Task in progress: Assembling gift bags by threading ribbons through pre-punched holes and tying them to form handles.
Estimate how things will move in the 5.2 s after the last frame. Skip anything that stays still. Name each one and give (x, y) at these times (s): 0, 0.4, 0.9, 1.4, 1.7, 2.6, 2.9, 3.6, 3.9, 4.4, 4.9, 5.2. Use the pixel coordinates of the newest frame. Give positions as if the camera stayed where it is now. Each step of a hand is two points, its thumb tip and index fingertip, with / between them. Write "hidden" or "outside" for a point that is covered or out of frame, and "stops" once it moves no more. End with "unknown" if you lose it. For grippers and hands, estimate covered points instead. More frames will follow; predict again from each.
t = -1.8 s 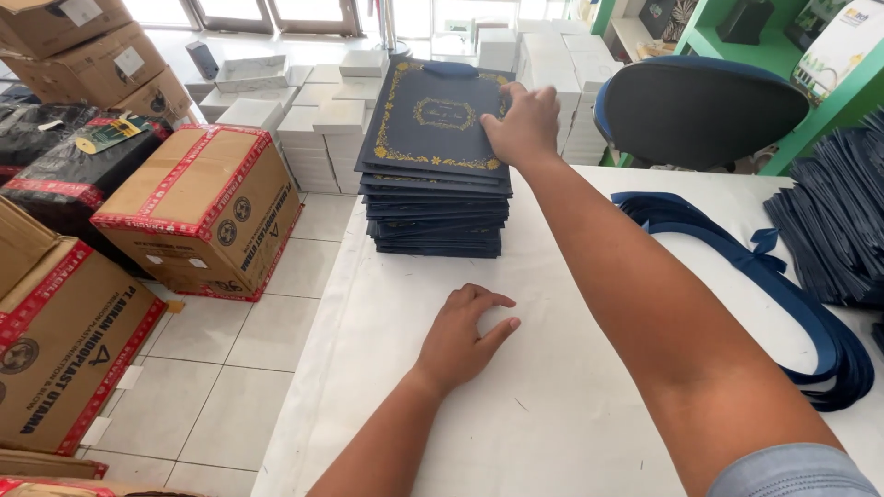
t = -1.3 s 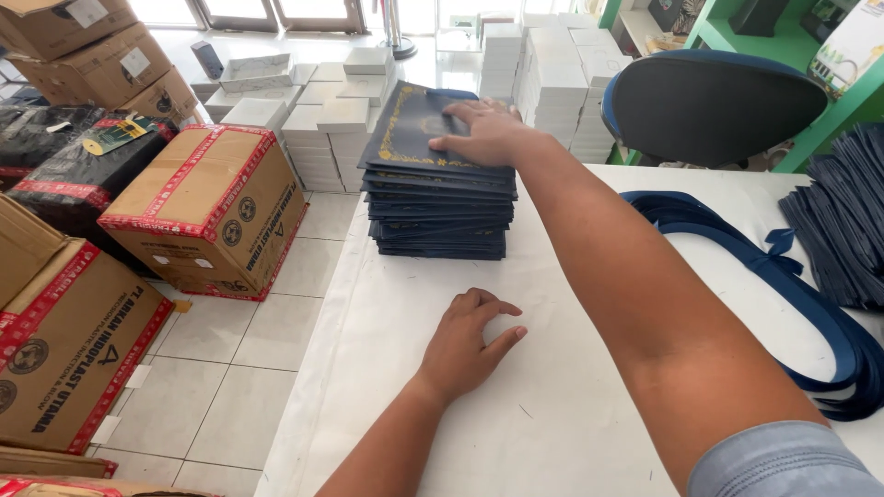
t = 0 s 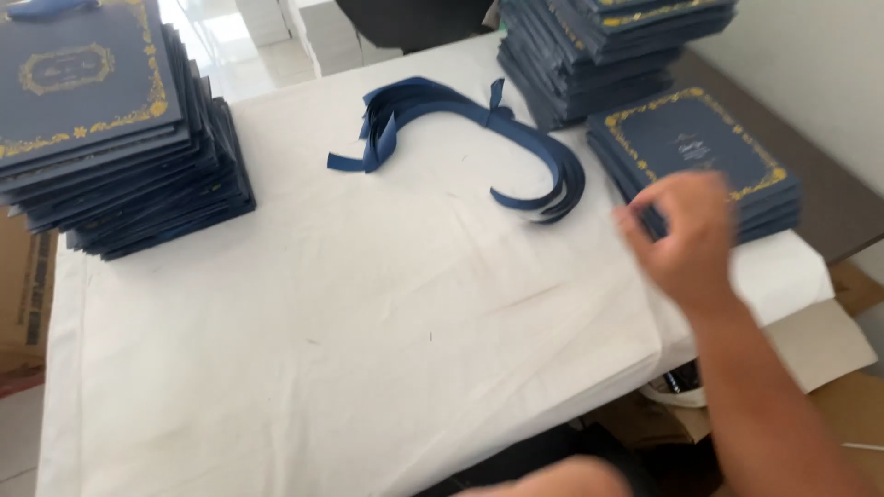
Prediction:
navy Thank You gift bag with gold border: (691, 146) (646, 128) (388, 352) (372, 346) stops
blue satin ribbon strip: hidden hidden hidden (504, 185) (517, 194) (402, 298) (434, 255) (464, 248) (463, 243) (454, 249) (456, 252) (458, 255)
left hand: (627, 467)/(605, 478) (391, 316)/(395, 300) (294, 298)/(277, 264) (402, 372)/(386, 281) (401, 375)/(387, 286) (376, 341)/(348, 299) (340, 314)/(347, 330) (325, 296)/(330, 300) (320, 289)/(322, 281) (322, 296)/(318, 274) (313, 293)/(312, 275) (325, 297)/(327, 292)
right hand: (612, 211)/(635, 205) (649, 182)/(649, 154) (389, 428)/(412, 370) (462, 145)/(467, 133) (480, 142)/(484, 147) (372, 301)/(396, 298) (481, 231)/(497, 233) (338, 306)/(331, 283) (333, 304)/(335, 298) (328, 282)/(331, 286) (336, 285)/(335, 290) (331, 295)/(332, 291)

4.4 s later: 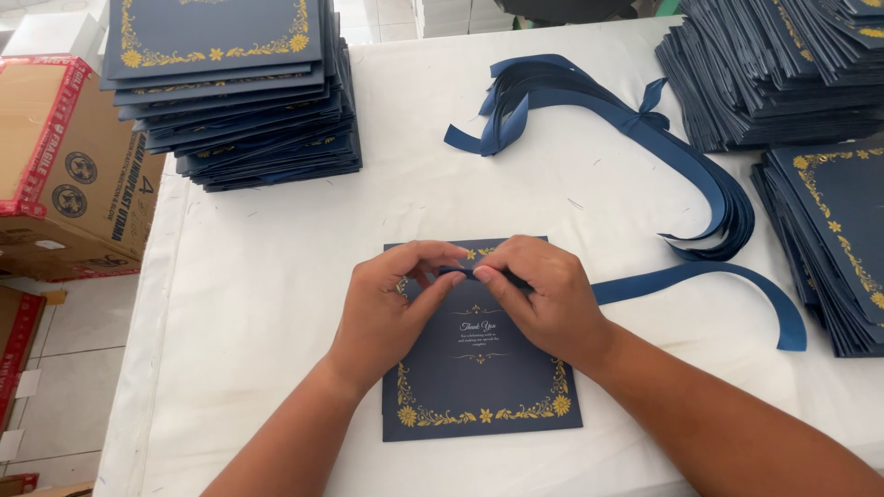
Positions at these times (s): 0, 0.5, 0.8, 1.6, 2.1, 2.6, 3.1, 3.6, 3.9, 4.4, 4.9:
navy Thank You gift bag with gold border: (478, 335) (478, 335) (478, 335) (478, 335) (478, 335) (478, 335) (478, 335) (478, 335) (478, 335) (476, 376) (481, 395)
left hand: (460, 277)/(466, 251) (455, 271)/(459, 250) (461, 278)/(465, 272) (464, 282)/(467, 271) (452, 284)/(461, 275) (464, 293)/(461, 283) (465, 295)/(468, 286) (465, 288)/(466, 283) (469, 279)/(471, 271) (467, 315)/(452, 271) (440, 309)/(446, 316)
right hand: (475, 266)/(473, 268) (477, 269)/(472, 272) (471, 279)/(470, 273) (475, 276)/(474, 280) (474, 288)/(465, 290) (478, 270)/(465, 281) (472, 287)/(469, 289) (472, 286)/(474, 280) (479, 272)/(479, 277) (490, 273)/(502, 281) (462, 301)/(474, 305)

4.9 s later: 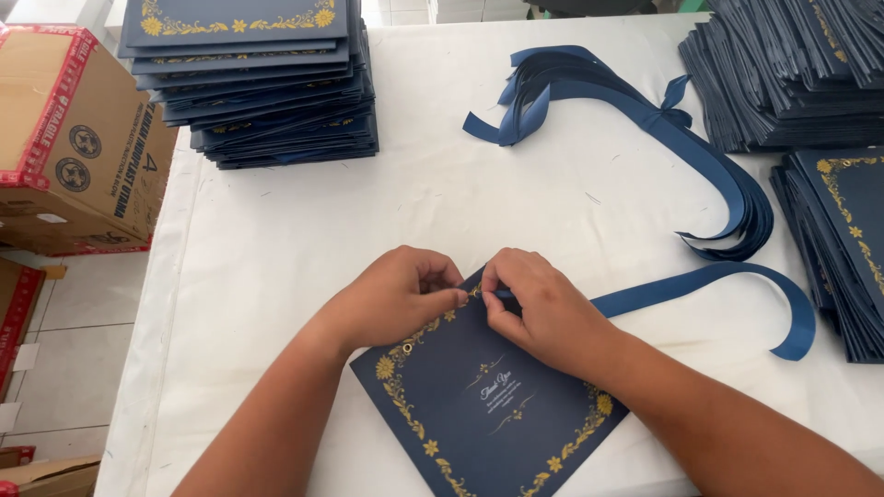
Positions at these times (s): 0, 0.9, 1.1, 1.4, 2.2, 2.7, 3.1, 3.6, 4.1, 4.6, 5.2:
navy Thank You gift bag with gold border: (495, 387) (505, 389) (508, 391) (510, 391) (510, 385) (524, 395) (516, 398) (493, 383) (481, 375) stops
blue satin ribbon strip: (666, 289) (669, 284) (669, 285) (666, 286) (668, 284) (670, 283) (673, 285) (613, 300) (621, 292) (511, 304) (443, 412)
left hand: (459, 298)/(463, 306) (482, 308)/(481, 304) (483, 310)/(484, 306) (484, 311)/(479, 303) (483, 302)/(487, 294) (492, 315)/(495, 304) (480, 313)/(485, 310) (405, 236)/(406, 236) (431, 266)/(425, 251) (487, 261)/(491, 272) (438, 454)/(442, 406)
right hand: (480, 291)/(492, 296) (485, 293)/(498, 299) (485, 298)/(499, 302) (484, 301)/(497, 306) (489, 292)/(496, 298) (498, 301)/(507, 308) (491, 308)/(503, 310) (487, 315)/(479, 273) (501, 310)/(490, 250) (499, 334)/(477, 263) (509, 306)/(506, 286)

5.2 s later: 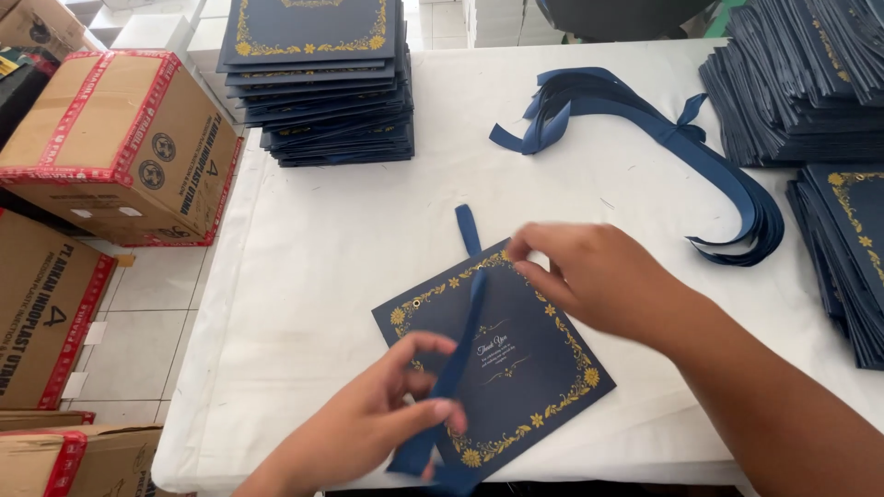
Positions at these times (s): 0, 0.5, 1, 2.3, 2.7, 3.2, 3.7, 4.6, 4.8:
navy Thank You gift bag with gold border: (493, 355) (535, 366) (548, 360) stops
blue satin ribbon strip: (456, 366) (397, 334) (493, 299) (507, 345) (508, 341) (505, 345) (508, 347) (515, 356) (512, 356)
left hand: (449, 397)/(456, 363) (270, 402)/(273, 426) (486, 318)/(476, 316) (469, 254)/(474, 250) (460, 254)/(465, 230) (486, 264)/(478, 256) (480, 253)/(476, 252) (491, 271)/(491, 256) (492, 263)/(490, 254)
right hand: (518, 282)/(517, 266) (554, 312)/(550, 272) (485, 323)/(488, 299) (489, 267)/(499, 282) (492, 267)/(506, 275) (482, 276)/(494, 246) (488, 266)/(487, 264) stops

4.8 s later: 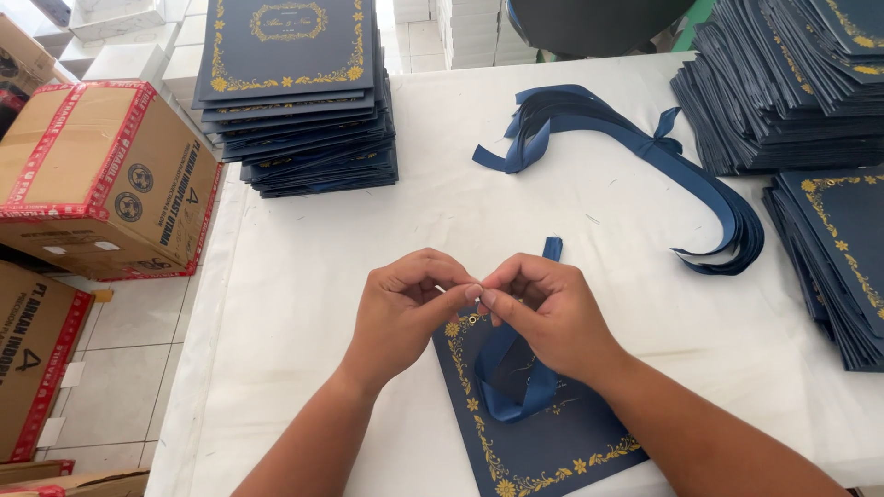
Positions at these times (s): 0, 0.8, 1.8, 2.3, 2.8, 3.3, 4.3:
navy Thank You gift bag with gold border: (541, 382) (541, 381) (531, 387) (524, 384) (528, 384) (526, 383) (517, 402)
blue satin ribbon strip: (507, 387) (498, 369) (490, 386) (495, 400) (496, 412) (491, 405) (487, 412)
left hand: (481, 293)/(478, 282) (459, 310)/(458, 300) (461, 318)/(457, 320) (436, 317)/(464, 312) (459, 344)/(458, 331) (461, 342)/(457, 327) (394, 261)/(393, 236)
right hand: (483, 294)/(480, 294) (490, 304)/(497, 313) (475, 320)/(486, 322) (471, 323)/(481, 325) (461, 340)/(471, 342) (461, 334)/(470, 337) (496, 262)/(483, 257)

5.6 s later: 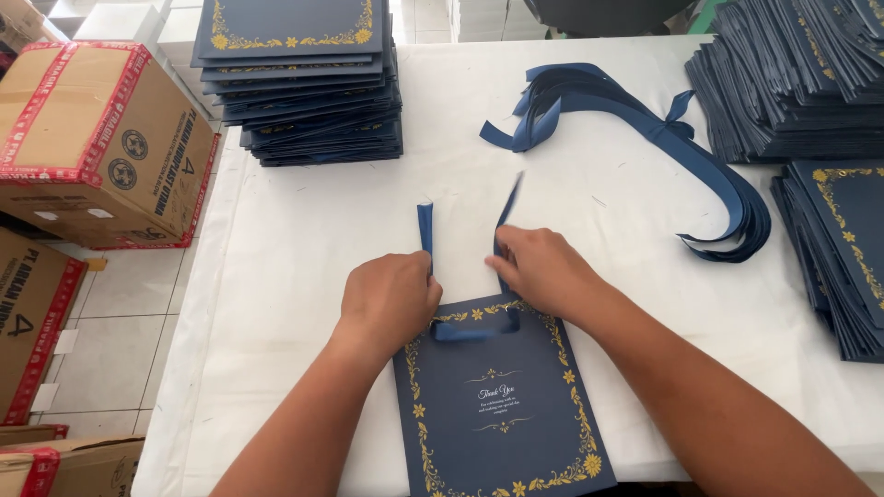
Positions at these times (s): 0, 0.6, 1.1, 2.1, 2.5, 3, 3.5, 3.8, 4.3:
navy Thank You gift bag with gold border: (497, 398) (488, 399) (501, 377) (500, 376) (498, 374) (487, 361) (475, 381) (491, 385) (483, 396)
blue satin ribbon strip: (475, 330) (469, 315) (468, 299) (463, 305) (460, 296) (454, 284) (462, 296) (462, 303) (461, 312)
left hand: (426, 278)/(414, 288) (428, 274)/(406, 285) (417, 267)/(406, 279) (419, 262)/(407, 274) (413, 262)/(401, 274) (403, 252)/(392, 263) (426, 244)/(419, 260) (424, 241)/(421, 257) (432, 216)/(413, 233)
right hand: (497, 261)/(509, 266) (493, 255)/(519, 272) (508, 298)/(506, 286) (492, 299)/(487, 302) (497, 295)/(499, 291) (502, 229)/(532, 255) (488, 256)/(494, 256) (488, 253)/(499, 264) (490, 211)/(515, 231)

